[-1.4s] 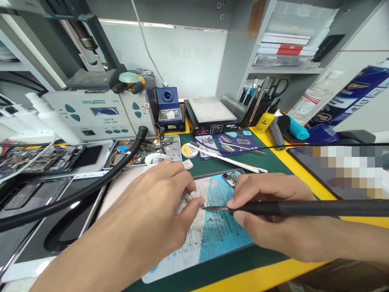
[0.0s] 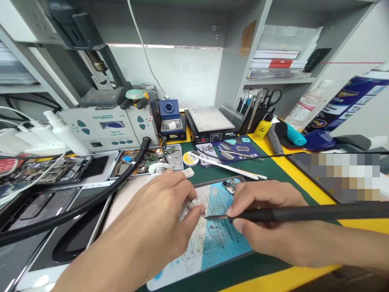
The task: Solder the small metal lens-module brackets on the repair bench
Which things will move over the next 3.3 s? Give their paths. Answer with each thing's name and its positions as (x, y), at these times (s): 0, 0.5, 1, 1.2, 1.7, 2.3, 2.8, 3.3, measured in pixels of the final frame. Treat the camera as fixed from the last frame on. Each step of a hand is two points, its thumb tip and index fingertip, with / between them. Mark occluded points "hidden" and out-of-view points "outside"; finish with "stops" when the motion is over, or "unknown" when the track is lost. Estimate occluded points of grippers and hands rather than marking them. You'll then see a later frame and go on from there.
black soldering iron: (286, 214) (289, 137) (183, 99) (176, 97) (169, 98) (169, 106) stops
left hand: (196, 201)/(193, 204) (190, 195)/(193, 210) (187, 196)/(187, 206) (192, 190)/(185, 195) (165, 151)/(159, 146) (132, 135)/(128, 134) (122, 136)/(122, 147) (167, 143)/(159, 135)
right hand: (238, 222)/(234, 223) (241, 146)/(252, 155) (167, 96)/(171, 98) (161, 99)/(166, 99) (156, 103)/(162, 103) (234, 134)/(231, 139) (227, 158)/(226, 152) (230, 152)/(229, 148)

